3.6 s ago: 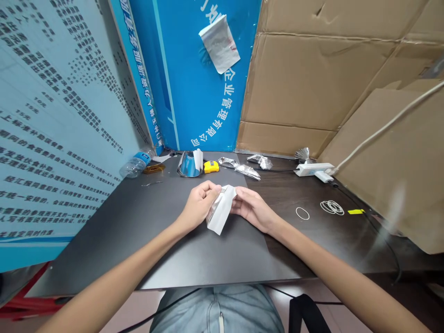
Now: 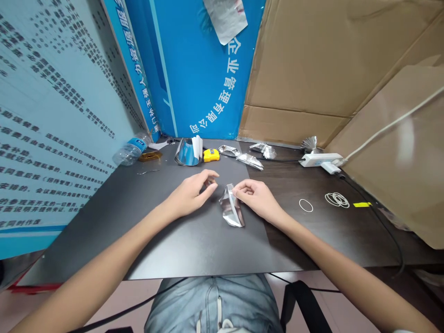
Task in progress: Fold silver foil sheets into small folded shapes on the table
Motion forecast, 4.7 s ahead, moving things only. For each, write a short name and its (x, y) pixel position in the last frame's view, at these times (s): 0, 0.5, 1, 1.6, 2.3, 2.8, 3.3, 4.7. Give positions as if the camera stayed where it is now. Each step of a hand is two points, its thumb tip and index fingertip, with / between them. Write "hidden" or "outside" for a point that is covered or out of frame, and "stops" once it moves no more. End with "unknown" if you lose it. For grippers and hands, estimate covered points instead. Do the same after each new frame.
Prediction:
left hand: (217, 187)/(218, 180) (234, 214)/(233, 199) (234, 214)/(235, 210) (234, 202)/(232, 202) (235, 218)/(232, 208) (220, 218)/(232, 209) (225, 223)/(232, 207) (228, 219)/(240, 226)
right hand: (232, 192)/(233, 195) (235, 195)/(235, 195) (244, 208)/(237, 209) (244, 212)/(236, 214) (244, 216)/(235, 215) (245, 217)/(236, 219) (246, 217)/(237, 220) (246, 217)/(234, 217)

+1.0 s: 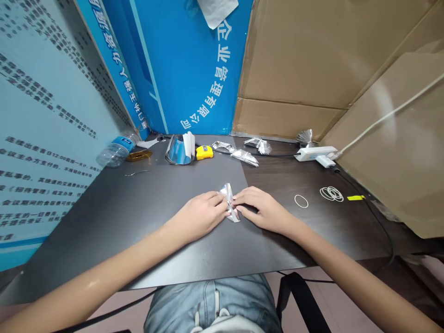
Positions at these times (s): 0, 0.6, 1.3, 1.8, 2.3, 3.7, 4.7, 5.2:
left hand: (229, 214)/(231, 210) (229, 202)/(227, 202) (230, 219)/(228, 208) (215, 220)/(227, 209) (220, 224)/(227, 207) (223, 220)/(235, 227) (229, 216)/(231, 211) (229, 219)/(229, 212)
right hand: (240, 208)/(232, 209) (240, 212)/(232, 214) (239, 216)/(230, 215) (241, 217)/(231, 219) (241, 217)/(233, 220) (241, 217)/(230, 217) stops

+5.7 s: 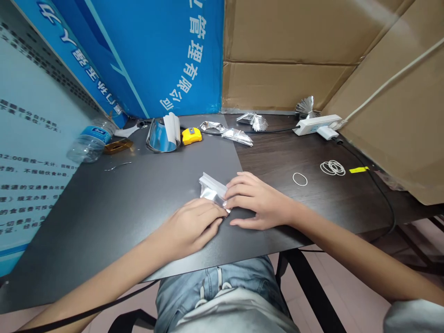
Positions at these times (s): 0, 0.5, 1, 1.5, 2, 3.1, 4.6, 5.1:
partly folded silver foil sheet: (214, 191) (213, 193) (213, 193) (215, 193) (219, 216) (218, 213) (223, 216) (224, 218)
left hand: (219, 222)/(231, 217) (205, 200)/(208, 193) (212, 204)/(208, 195) (215, 207)/(207, 199) (214, 226)/(213, 222) (212, 229)/(215, 215) (217, 232)/(214, 212) (217, 232)/(214, 212)
right hand: (233, 224)/(227, 212) (232, 221)/(223, 217) (227, 223)/(221, 218) (219, 223)/(221, 212) (224, 275)/(219, 251) (231, 234)/(227, 235) (230, 262)/(224, 241) (242, 262)/(237, 244)

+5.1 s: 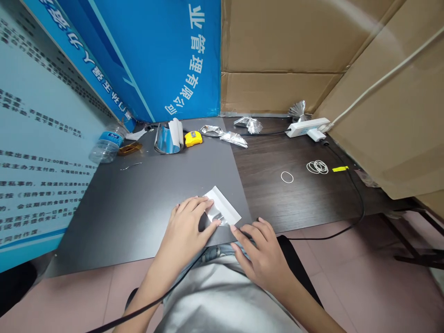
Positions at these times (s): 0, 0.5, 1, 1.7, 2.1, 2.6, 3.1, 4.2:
left hand: (215, 220)/(212, 204) (209, 219)/(220, 210) (209, 221)/(221, 217) (212, 214)/(214, 203) (214, 215)/(218, 200) (214, 215)/(219, 200) stops
right hand: (234, 242)/(230, 228) (221, 191)/(214, 184) (215, 195)/(211, 194) (217, 198)/(214, 202) (226, 205)/(222, 201) (226, 203)/(221, 199) (227, 198)/(219, 195) (230, 208)/(220, 198)

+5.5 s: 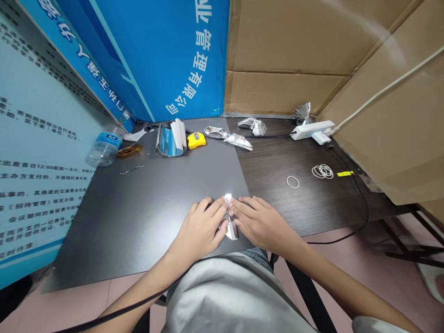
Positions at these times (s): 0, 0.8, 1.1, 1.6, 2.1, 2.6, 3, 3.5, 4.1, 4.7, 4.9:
right hand: (236, 222)/(227, 209) (231, 225)/(226, 208) (231, 231)/(227, 207) (230, 239)/(227, 207) (229, 235)/(229, 205) (249, 262)/(239, 241) (249, 257)/(238, 237) (250, 239)/(238, 228) (250, 245)/(235, 226) (247, 239)/(234, 216) (247, 239)/(233, 216)

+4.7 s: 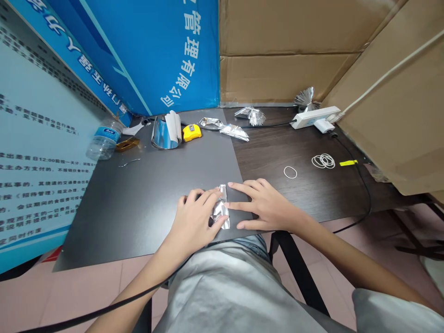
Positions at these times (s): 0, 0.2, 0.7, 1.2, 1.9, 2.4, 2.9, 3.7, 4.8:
partly folded silver foil sheet: (222, 207) (222, 207) (222, 207) (223, 208) (222, 207) (215, 204) (211, 200) (210, 177) (208, 180)
left hand: (224, 215)/(223, 197) (225, 215)/(222, 193) (225, 216)/(223, 203) (224, 217)/(224, 203) (224, 214)/(223, 198) (218, 210)/(208, 188) (209, 190)/(201, 170) (206, 162)/(207, 165) (202, 162)/(206, 170)
right hand: (239, 229)/(227, 207) (239, 229)/(226, 206) (238, 225)/(227, 205) (233, 207)/(226, 192) (224, 191)/(223, 185) (219, 188)/(219, 182) (204, 178)/(208, 177) (207, 158)/(210, 152) (210, 166)/(204, 170)

